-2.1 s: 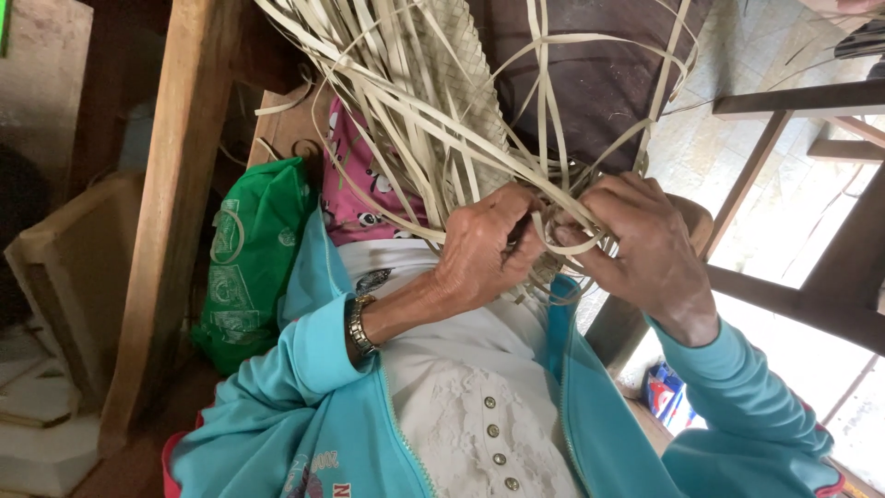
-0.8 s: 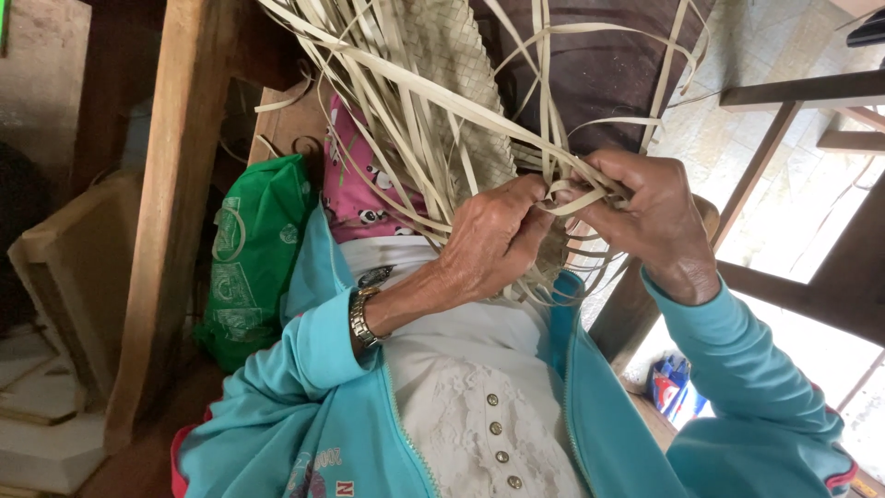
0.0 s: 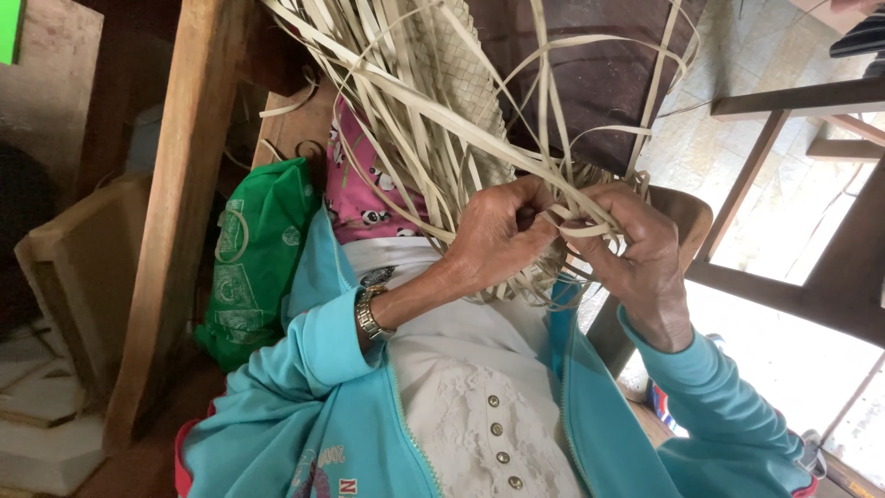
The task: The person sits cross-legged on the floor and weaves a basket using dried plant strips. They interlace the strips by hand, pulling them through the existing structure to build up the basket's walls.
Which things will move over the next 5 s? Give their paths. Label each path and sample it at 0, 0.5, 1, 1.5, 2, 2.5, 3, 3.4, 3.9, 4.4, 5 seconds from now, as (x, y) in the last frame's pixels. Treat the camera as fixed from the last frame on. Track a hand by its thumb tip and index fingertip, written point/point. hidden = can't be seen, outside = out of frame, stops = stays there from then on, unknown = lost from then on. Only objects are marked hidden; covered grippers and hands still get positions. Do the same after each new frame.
woven palm-strip piece with loose strands: (463, 122) (474, 122) (493, 131) (505, 125) (521, 131) (518, 137) (520, 137) (529, 137) (528, 150) (538, 153) (551, 154)
left hand: (549, 216)/(554, 220) (577, 215)/(579, 220) (573, 216)/(575, 212) (575, 250)/(576, 251) outside outside (575, 262)/(524, 280) (614, 283)/(584, 292) (560, 268)/(539, 294) (576, 300)/(562, 307) (575, 318)/(541, 319)
right hand: (563, 230)/(570, 223) (840, 336)/(855, 316) (822, 258)/(843, 256) (602, 271)/(622, 263) (560, 305)/(569, 306) (544, 322)/(548, 312) (569, 314)/(571, 292) (594, 259)/(582, 266) (573, 327)/(581, 316) (570, 320)/(583, 325) (559, 368)/(546, 352)

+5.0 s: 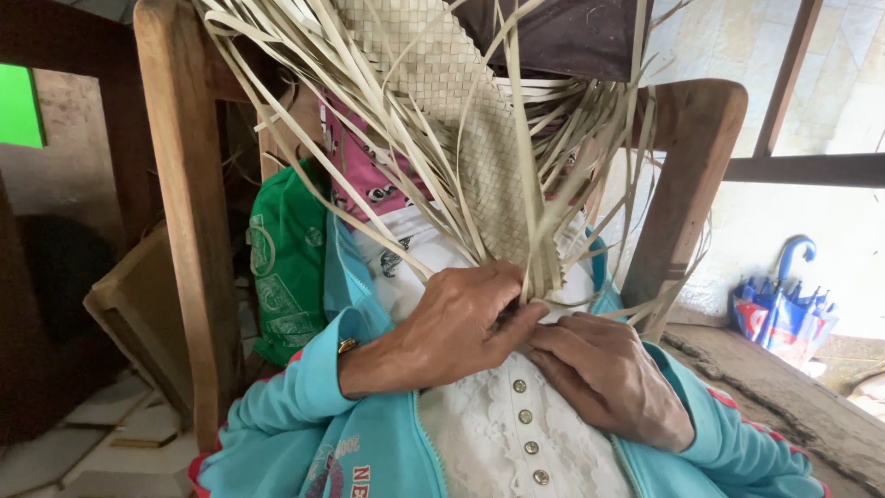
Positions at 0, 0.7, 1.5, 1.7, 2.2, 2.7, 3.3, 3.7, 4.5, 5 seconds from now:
woven palm-strip piece with loose strands: (477, 136) (476, 137) (481, 134) (487, 134) (480, 136) (482, 139) (485, 138) (475, 135) (475, 123) (495, 112)
left hand: (540, 305)/(510, 310) (534, 298)/(515, 304) (542, 288)/(520, 304) (537, 289)/(486, 302) (528, 268)/(516, 297) (523, 259)/(515, 300) (530, 274)/(506, 289) (529, 250)/(511, 278) (516, 186)/(509, 214) (540, 221)/(518, 203)
right hand: (536, 359)/(524, 342) (528, 363)/(509, 356) (566, 357)/(542, 344) (590, 317)/(575, 314) (574, 298)/(561, 291) (552, 300)/(530, 295) (562, 298)/(577, 265) (533, 307)/(535, 288) (537, 276)/(522, 269) (537, 244)/(539, 227)

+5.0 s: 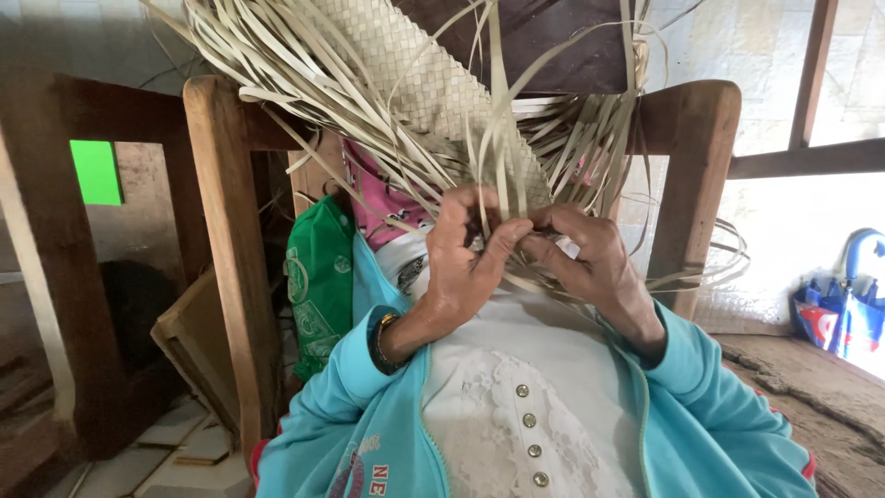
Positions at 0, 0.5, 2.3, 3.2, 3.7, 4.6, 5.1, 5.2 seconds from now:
left hand: (517, 217)/(495, 203) (514, 215)/(475, 197) unknown
right hand: (523, 242)/(524, 225) (524, 237)/(521, 243) (517, 227)/(519, 231) (516, 233)/(506, 225) (510, 244)/(506, 238) (516, 245)/(519, 247) stops

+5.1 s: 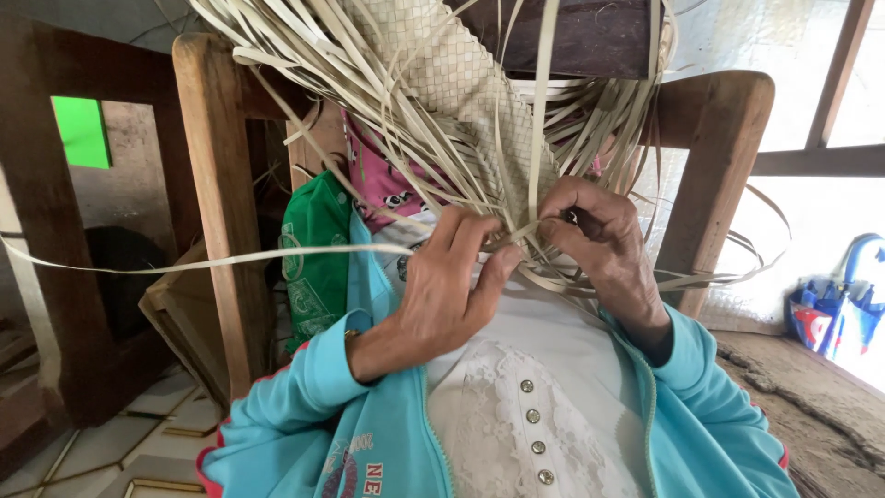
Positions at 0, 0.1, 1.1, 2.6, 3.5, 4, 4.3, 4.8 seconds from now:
left hand: (513, 248)/(500, 238) (513, 234)/(501, 241) (530, 221)/(524, 227) (509, 246)/(509, 249) (528, 245)/(539, 245) (535, 244)/(547, 241) (539, 250)/(544, 252) (549, 256)/(543, 248)
right hand: (537, 223)/(537, 228) (538, 224)/(536, 228) (548, 260)/(549, 260) (539, 229)/(541, 231) (547, 256)/(556, 252) (562, 267)/(562, 273) (554, 269)/(553, 269) (548, 275)/(551, 273)

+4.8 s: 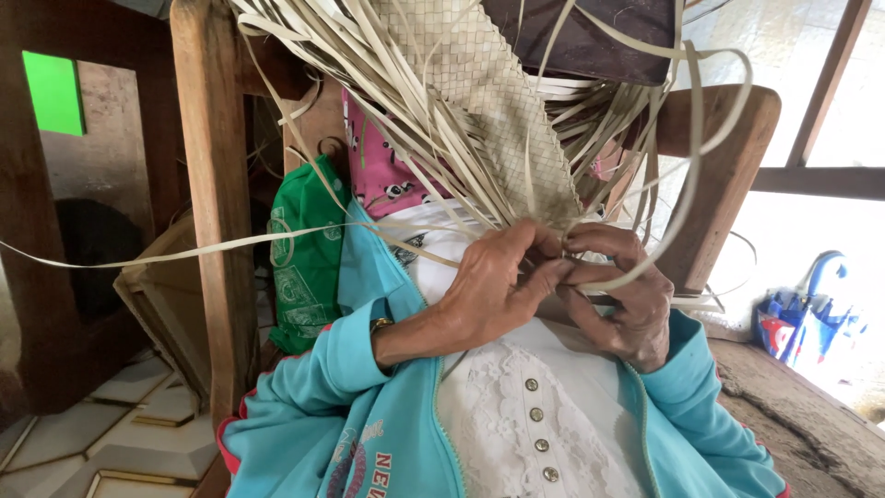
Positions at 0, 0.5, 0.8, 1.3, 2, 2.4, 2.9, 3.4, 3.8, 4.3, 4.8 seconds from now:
left hand: (564, 260)/(557, 252) (561, 253)/(565, 256) (561, 247)/(570, 249) (570, 248)/(575, 243) (571, 247)/(580, 250) (572, 229)/(588, 237) (570, 231)/(575, 234) (562, 233)/(561, 246) (566, 232)/(570, 240) (569, 225)/(572, 218) (584, 207)/(588, 207)
right hand: (559, 279)/(563, 277) (587, 296)/(591, 292) (594, 263)/(598, 256) (578, 280)/(580, 269) (584, 268)/(603, 223) (588, 250)/(600, 244) (688, 354)/(702, 320) (710, 223)/(712, 225) (588, 261)/(585, 239) (581, 230)/(575, 236) (573, 225)/(570, 236)

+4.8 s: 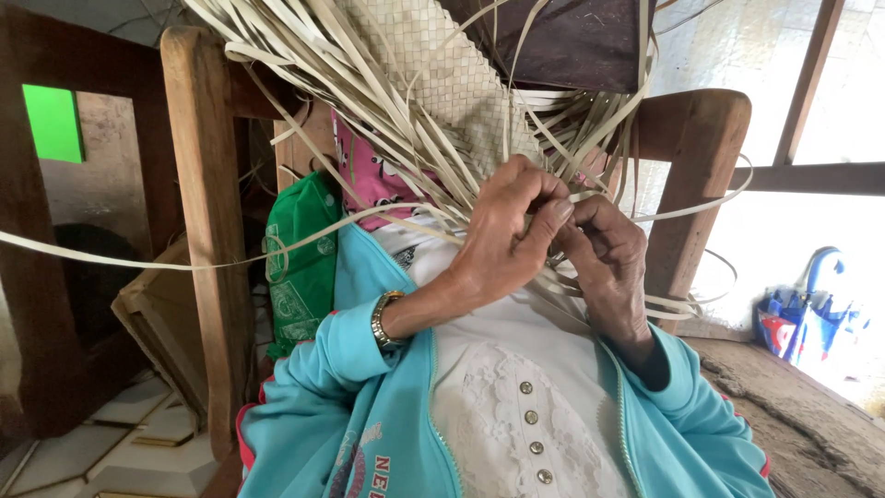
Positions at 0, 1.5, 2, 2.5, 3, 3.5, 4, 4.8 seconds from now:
left hand: (562, 201)/(566, 202) (569, 204)/(516, 220) (521, 218)/(522, 229) (525, 199)/(529, 217) (541, 240)/(541, 241) (524, 249)/(524, 251) (527, 240)/(522, 244) (530, 230)/(526, 239)
right hand: (552, 219)/(550, 231) (562, 237)/(550, 238) (545, 228)/(544, 230) (537, 235)/(541, 234) (546, 222)/(547, 230) (535, 239)/(538, 241) (543, 239)/(543, 242) (544, 260)/(552, 258)

